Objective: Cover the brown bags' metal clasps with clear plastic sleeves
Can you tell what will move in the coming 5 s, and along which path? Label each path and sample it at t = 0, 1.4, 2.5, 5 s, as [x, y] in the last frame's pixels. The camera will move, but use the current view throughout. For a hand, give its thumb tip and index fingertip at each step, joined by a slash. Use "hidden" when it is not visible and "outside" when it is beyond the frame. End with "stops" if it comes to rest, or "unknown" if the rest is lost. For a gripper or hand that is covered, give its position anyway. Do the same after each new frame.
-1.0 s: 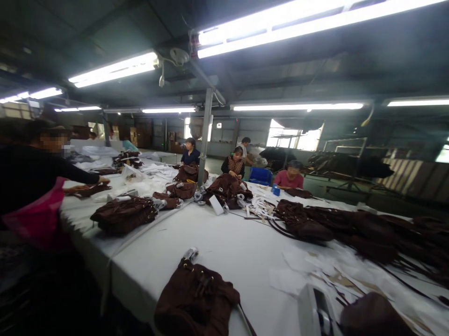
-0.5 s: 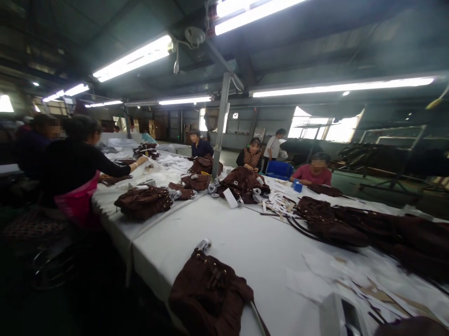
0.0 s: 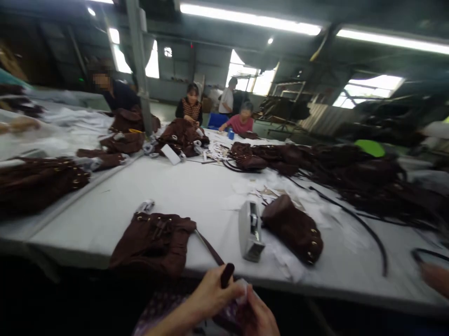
brown drawstring bag with long strap: [154, 245] [190, 237] outside [157, 247]
clear plastic sleeve: [242, 289] [410, 327] hidden [311, 296]
left hand: [244, 281]/[232, 289] [355, 324]/[332, 331] unknown
right hand: [250, 287]/[246, 288] outside unknown

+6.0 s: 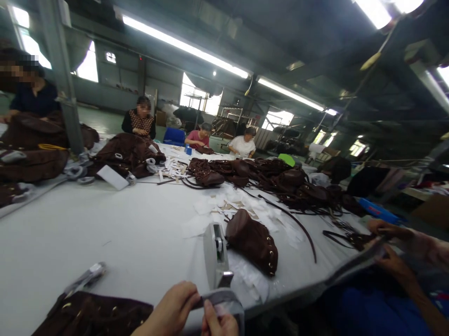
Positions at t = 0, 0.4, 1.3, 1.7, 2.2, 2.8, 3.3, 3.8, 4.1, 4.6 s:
brown drawstring bag with long strap: [95, 317] [133, 305] [138, 319] [142, 314] [147, 313] [164, 312] [161, 315] [167, 319] [162, 333] outside
clear plastic sleeve: [224, 302] [239, 300] [235, 300] [238, 316] [236, 326] [257, 325] [241, 321] [245, 324] [254, 321] [253, 318]
left hand: [199, 288]/[192, 305] [177, 308]/[178, 309] [196, 306]/[194, 304] [196, 309]/[198, 309] [199, 311]/[200, 313] [228, 316]/[222, 328] [232, 305]/[227, 310] [234, 307]/[228, 322] [207, 321]/[210, 312] [207, 324]/[211, 318]
right hand: [213, 294]/[211, 324] [229, 285]/[225, 310] [227, 291]/[224, 312] [238, 305]/[233, 315] [237, 315]/[232, 330] [258, 322]/outside [240, 317]/outside [249, 314]/[244, 329] [255, 309]/[255, 331] [252, 308]/[251, 328]

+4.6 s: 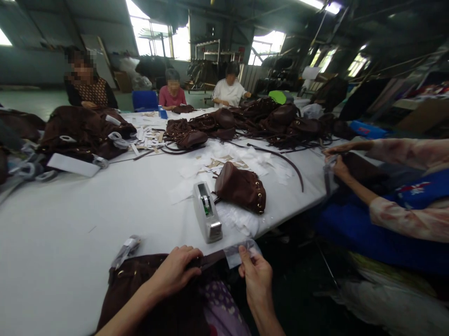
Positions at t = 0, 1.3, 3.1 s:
brown drawstring bag with long strap: [151, 297] [155, 294] [135, 288]
clear plastic sleeve: [241, 253] [214, 263] [200, 260]
left hand: [200, 268]/[204, 262] [193, 269]/[196, 259] [180, 274]/[188, 252]
right hand: [239, 246]/[241, 259] [204, 257]/[201, 260] [189, 259]/[189, 260]

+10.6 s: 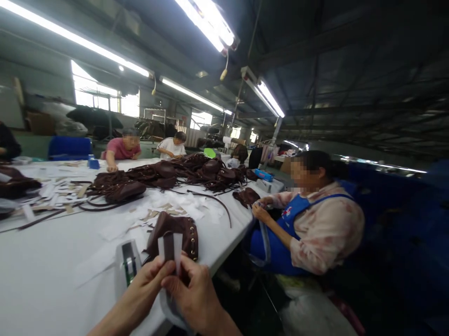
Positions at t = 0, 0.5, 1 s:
brown drawstring bag with long strap: [169, 257] [160, 284] outside
clear plastic sleeve: [170, 271] [162, 295] [149, 293]
left hand: [175, 263]/[179, 269] [159, 264]/[157, 279] [128, 263]/[133, 295]
right hand: [162, 283]/[166, 271] [163, 299]/[164, 317] [160, 288]/[150, 279]

